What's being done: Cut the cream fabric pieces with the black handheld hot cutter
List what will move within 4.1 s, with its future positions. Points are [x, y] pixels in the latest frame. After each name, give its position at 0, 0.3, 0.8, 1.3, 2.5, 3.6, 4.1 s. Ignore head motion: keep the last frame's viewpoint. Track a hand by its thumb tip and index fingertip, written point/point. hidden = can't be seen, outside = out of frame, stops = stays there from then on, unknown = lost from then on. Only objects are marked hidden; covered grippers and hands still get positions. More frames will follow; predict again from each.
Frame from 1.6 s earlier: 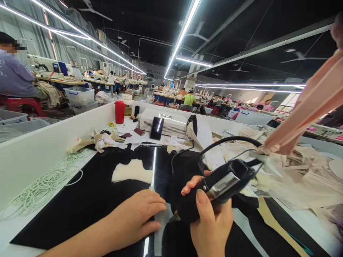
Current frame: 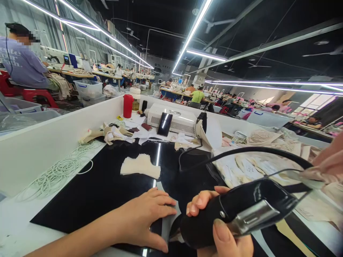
black handheld hot cutter: [236, 213] [236, 211] [260, 206] [246, 207] [237, 210] [262, 209] [254, 205]
grey fabric piece: [168, 218] [169, 217] [177, 218] [175, 223] [173, 223] [177, 227] [175, 227]
left hand: outside/[183, 217] [168, 256]/[182, 216] [165, 221]/[170, 229] [163, 233]/[173, 234] [160, 249]/[176, 236] [176, 256]/[188, 233] [173, 252]/[187, 232]
right hand: [218, 211]/[216, 191] [216, 210]/[216, 190] [233, 198]/[241, 189] [221, 203]/[225, 189] [215, 203]/[218, 190] [236, 200]/[244, 190] [230, 195]/[239, 187]

